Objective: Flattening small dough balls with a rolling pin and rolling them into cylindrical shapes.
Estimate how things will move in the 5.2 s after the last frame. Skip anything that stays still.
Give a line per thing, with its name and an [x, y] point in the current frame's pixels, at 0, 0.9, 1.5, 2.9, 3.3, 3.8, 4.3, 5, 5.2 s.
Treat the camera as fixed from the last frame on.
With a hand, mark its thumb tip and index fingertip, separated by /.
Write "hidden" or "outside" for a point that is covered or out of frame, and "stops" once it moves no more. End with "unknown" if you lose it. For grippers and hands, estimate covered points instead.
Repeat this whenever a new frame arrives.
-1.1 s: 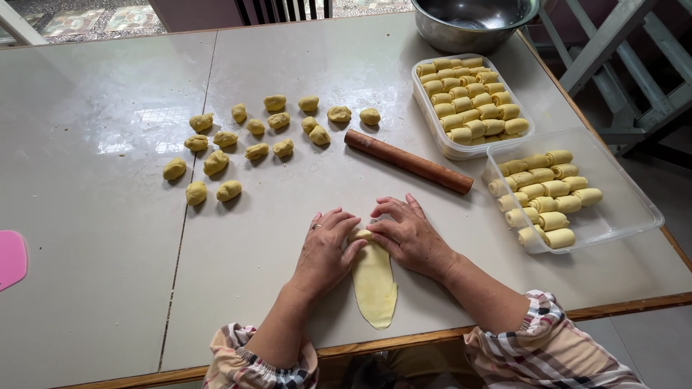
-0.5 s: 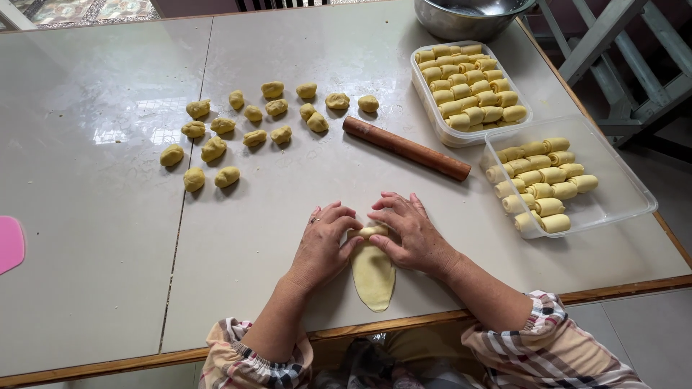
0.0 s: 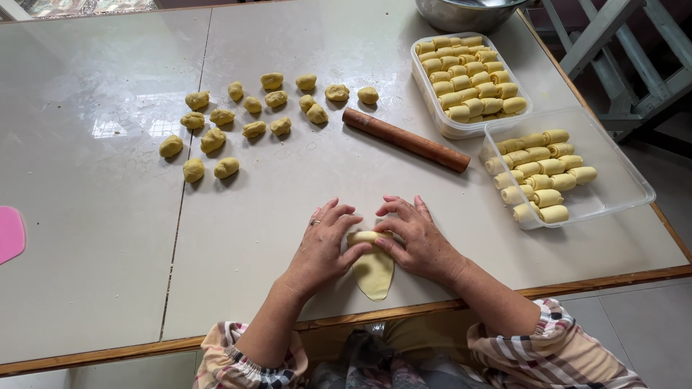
pale yellow dough piece: [372, 259] [376, 276] [380, 295] [369, 225] [369, 227] [368, 223] [367, 219] [364, 212] [364, 207]
wooden rolling pin: [405, 139] [405, 139] [405, 139] [396, 183] [400, 215] [393, 203] [391, 197] [379, 168] [379, 165]
left hand: [369, 249]/[361, 223] [367, 271]/[363, 264] [375, 306]/[367, 283] [310, 231]/[312, 207] [364, 213]/[345, 192] [348, 175]/[328, 162] [359, 186]/[337, 164] [335, 123]/[310, 107] [311, 115]/[287, 93]
right hand: [376, 244]/[377, 234] [380, 280]/[380, 262] [383, 306]/[382, 285] [413, 191]/[389, 174] [392, 225]/[378, 205] [373, 186]/[370, 170] [376, 200]/[373, 168] [362, 126]/[361, 107] [371, 177]/[372, 153]

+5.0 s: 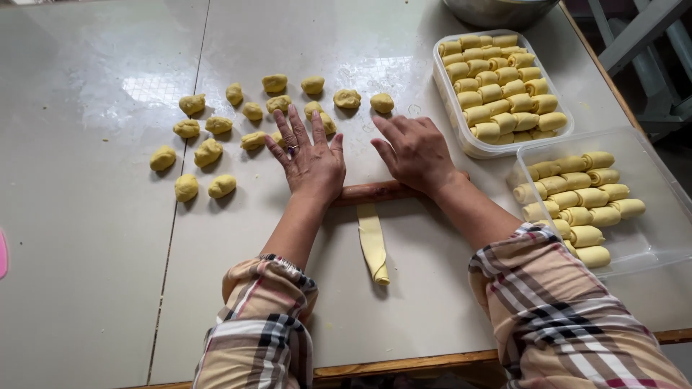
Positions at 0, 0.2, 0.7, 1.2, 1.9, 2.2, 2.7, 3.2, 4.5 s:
pale yellow dough piece: [372, 237] [372, 234] [371, 238] [371, 251] [370, 255] [370, 265] [373, 276] [376, 268] [373, 255]
wooden rolling pin: [390, 190] [391, 190] [396, 237] [399, 276] [399, 291] [398, 316] [392, 351] [390, 260] [367, 184]
left hand: [342, 135]/[314, 114] [313, 132]/[286, 104] [361, 195]/[340, 170] [375, 261]/[347, 224] [364, 249]/[342, 219] [376, 300]/[345, 253] [370, 365]/[347, 310] [369, 258]/[340, 220] [342, 112]/[316, 83]
right hand: [372, 142]/[372, 118] [382, 202]/[383, 172] [381, 234]/[384, 223] [390, 295]/[392, 252] [383, 272]/[383, 241] [384, 328]/[389, 281] [411, 351]/[391, 330] [382, 257]/[384, 227] [361, 109]/[358, 98]

